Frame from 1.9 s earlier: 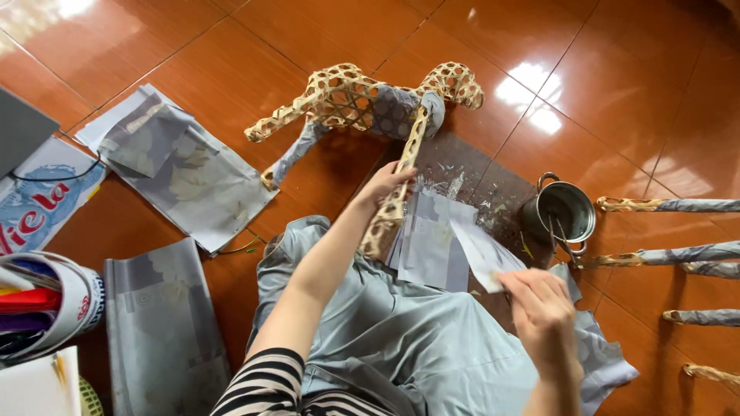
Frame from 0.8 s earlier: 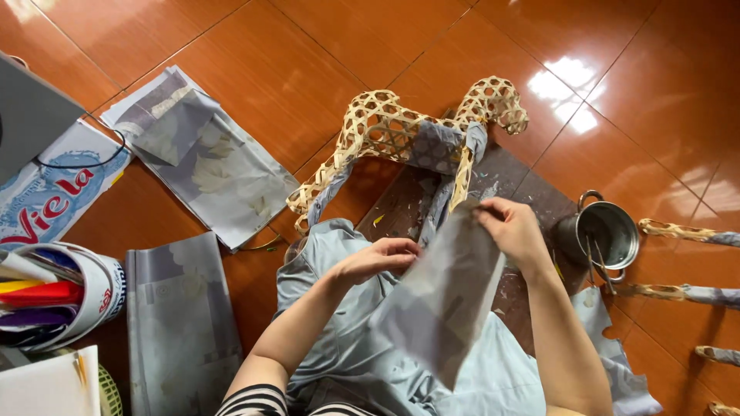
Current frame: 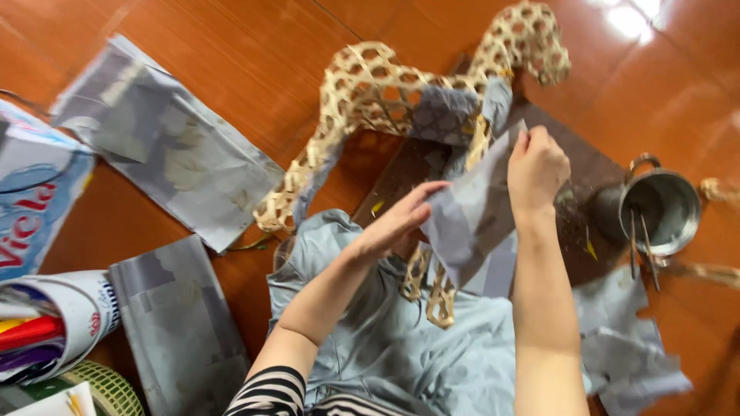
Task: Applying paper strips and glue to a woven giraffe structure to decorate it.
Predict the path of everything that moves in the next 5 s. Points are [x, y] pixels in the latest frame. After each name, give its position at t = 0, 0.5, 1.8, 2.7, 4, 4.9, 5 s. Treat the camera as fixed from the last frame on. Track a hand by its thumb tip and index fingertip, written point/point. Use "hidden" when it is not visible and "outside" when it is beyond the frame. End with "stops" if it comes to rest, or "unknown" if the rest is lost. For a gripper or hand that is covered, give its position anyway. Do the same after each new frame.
woven bamboo giraffe frame: [422, 110] [422, 110] [403, 103] [415, 104] [430, 96] [537, 52] [537, 52]
small grey patterned paper piece: [476, 208] [435, 179] [434, 182] [473, 175] [486, 148] [668, 127] [668, 127]
left hand: [430, 207]/[449, 185] [389, 166]/[393, 160] [445, 163]/[444, 140] [481, 159]/[478, 149] [462, 158]/[446, 135] outside outside
right hand: [520, 132]/[524, 140] [494, 111]/[497, 124] [453, 139]/[501, 108] [483, 210]/[447, 182] [465, 219]/[456, 211] [583, 254]/[588, 237] [591, 258]/[594, 244]

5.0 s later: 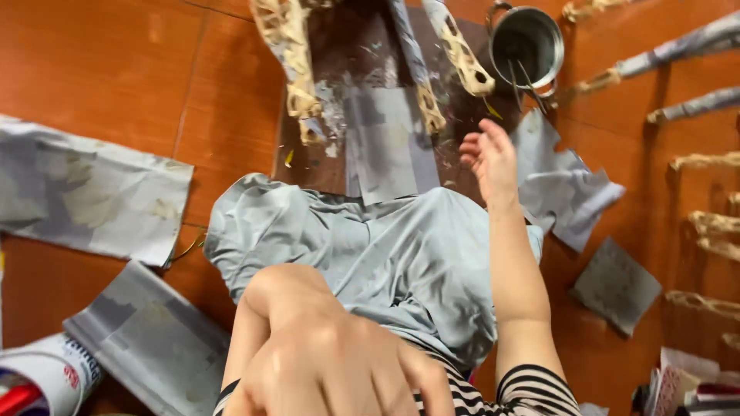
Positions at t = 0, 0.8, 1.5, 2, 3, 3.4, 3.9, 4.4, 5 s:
small grey patterned paper piece: [390, 143] [390, 143] [392, 152] [384, 151] [372, 144] [370, 144] [376, 140] [381, 139] [386, 133]
thin wooden glue brush: [515, 83] [491, 81] [514, 68] [529, 64] [357, 177] [417, 179] [395, 136] [454, 109] [531, 73]
left hand: outside/[298, 386] [414, 312]/[416, 317] [369, 189]/[357, 187] [356, 181]/[349, 184] [353, 183]/[358, 184] [353, 186]/[356, 181] [356, 184]/[353, 185] [355, 180]/[354, 183] [359, 173]/[357, 175]
right hand: [484, 135]/[482, 123] [497, 100]/[498, 88] [513, 105]/[501, 103] [532, 113]/[518, 110] [384, 216]/[373, 192] [440, 220]/[431, 197] [414, 166]/[406, 150] [439, 187]/[431, 168] [534, 106]/[541, 92]

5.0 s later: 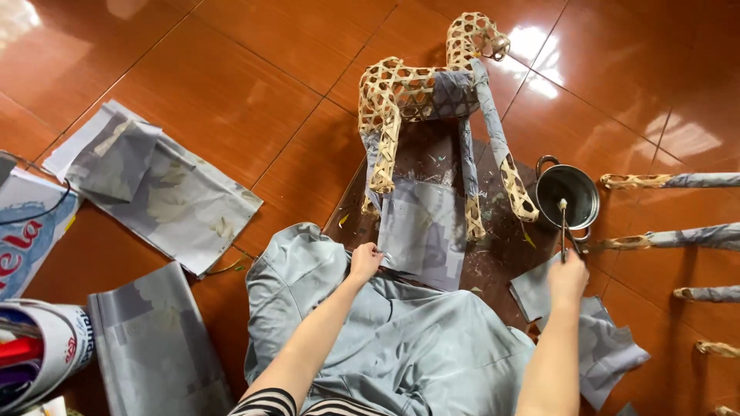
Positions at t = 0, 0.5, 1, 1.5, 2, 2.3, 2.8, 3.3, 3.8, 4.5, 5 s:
woven bamboo giraffe frame: [432, 95] [432, 95] [432, 95] [367, 141] [403, 155] [404, 164] [404, 164] [404, 164] [404, 164] [397, 160] [378, 182]
small grey patterned paper piece: [421, 229] [420, 227] [418, 258] [362, 347] [379, 313] [361, 253] [368, 252] [358, 250] [357, 252] [364, 217] [363, 226]
thin wooden glue brush: [563, 229] [527, 233] stops
left hand: [384, 253]/[381, 254] [405, 251]/[398, 256] [347, 196]/[364, 202] [362, 194]/[377, 209] [351, 254]/[359, 264] [335, 208]/[345, 208] [362, 197]/[361, 183] [363, 192]/[367, 175] [341, 220]/[343, 216] [384, 215]/[351, 202] [383, 227]/[364, 200]
right hand: [559, 257]/[568, 248] [422, 267]/[426, 245] [451, 280]/[445, 270] [388, 368]/[378, 354] [336, 236]/[341, 235] [362, 167]/[370, 172] [362, 170]/[370, 174] [367, 206]/[379, 194] [374, 206]/[380, 202] [372, 238]/[370, 224] [376, 296]/[387, 268]

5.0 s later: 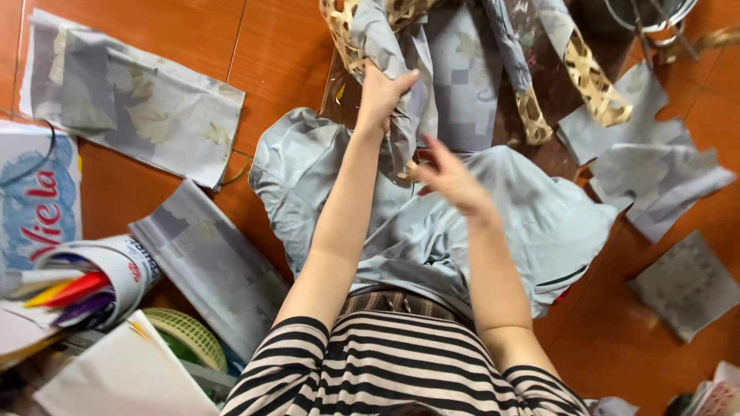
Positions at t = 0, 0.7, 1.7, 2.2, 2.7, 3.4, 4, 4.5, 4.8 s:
woven bamboo giraffe frame: [399, 9] outside outside outside outside stops
small grey patterned paper piece: [391, 81] [386, 91] [380, 82] outside outside outside stops
long grey floral paper sheet: [145, 106] [145, 106] [145, 106] [145, 106] [145, 106] [145, 106] [145, 106] [136, 148] [141, 137]
left hand: [416, 76]/[384, 44] [400, 82]/[393, 69] [371, 78]/[399, 88] [389, 12]/outside [374, 321]/[478, 263] [407, 410]/[435, 407] [255, 142]/[258, 137] [222, 181]/[224, 181] [211, 180]/[214, 179]
right hand: [420, 165]/[429, 129] [419, 83]/[405, 60] [606, 124]/[629, 115] [545, 97]/[583, 65] [455, 162]/[449, 155] [446, 160]/[440, 153] [452, 176]/[444, 172] [462, 183]/[456, 181] [460, 183]/[454, 180]

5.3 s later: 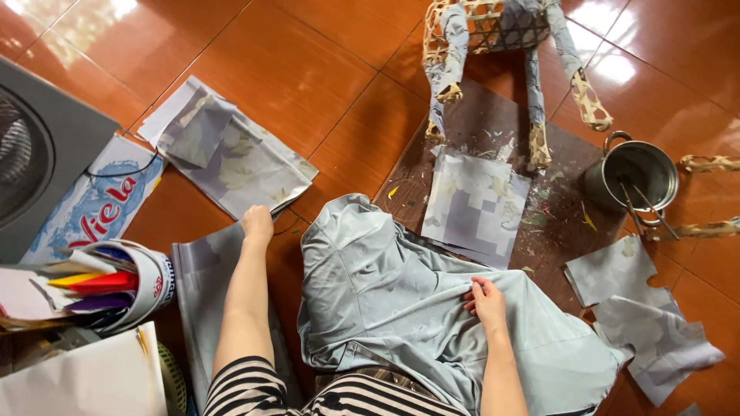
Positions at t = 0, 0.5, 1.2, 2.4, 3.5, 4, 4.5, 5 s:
long grey floral paper sheet: [240, 156] [240, 155] [240, 162] [417, 200] [486, 219] [475, 210] [471, 217] [472, 218]
thin wooden glue brush: [631, 210] [631, 210] [631, 210] [631, 210] [666, 211] [602, 232] [537, 271] [546, 228]
left hand: [263, 214]/[266, 213] [260, 214]/[263, 210] [267, 207]/[262, 207] [444, 222]/[451, 213] [398, 206]/[388, 202] [381, 206]/[366, 192] [392, 193]/[386, 191] [386, 200]/[385, 197]
right hand: [475, 282]/[470, 277] [474, 279]/[470, 274] [478, 278]/[473, 273] [498, 243]/[510, 228] [655, 244]/[660, 235] [593, 250]/[580, 244] [532, 317]/[534, 302] [536, 264]/[537, 254]

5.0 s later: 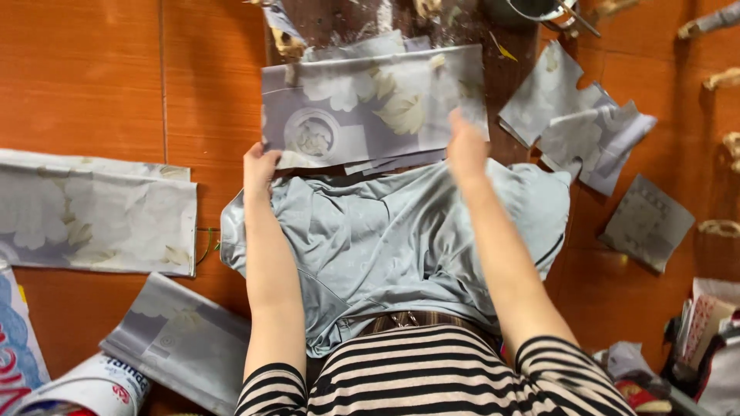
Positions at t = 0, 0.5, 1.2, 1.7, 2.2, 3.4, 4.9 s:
woven bamboo giraffe frame: [283, 29] [283, 29] [283, 29] [283, 29] [283, 29] [283, 29] outside
long grey floral paper sheet: [373, 107] [367, 115] [359, 109] [353, 109] [358, 109] [367, 95] [362, 97]
thin wooden glue brush: [446, 92] [285, 113] [280, 180] [333, 142] [460, 104] [464, 125] [538, 19]
left hand: [277, 150]/[274, 146] [273, 149]/[276, 146] [258, 140]/[268, 140] [263, 142]/[268, 140] [266, 136]/[270, 137] [269, 128]/[273, 128] [264, 112]/[250, 96]
right hand: [455, 128]/[451, 116] [333, 147]/[310, 130] [328, 205]/[312, 192] [370, 174]/[358, 157] [465, 140]/[460, 129] [473, 163]/[469, 157] outside

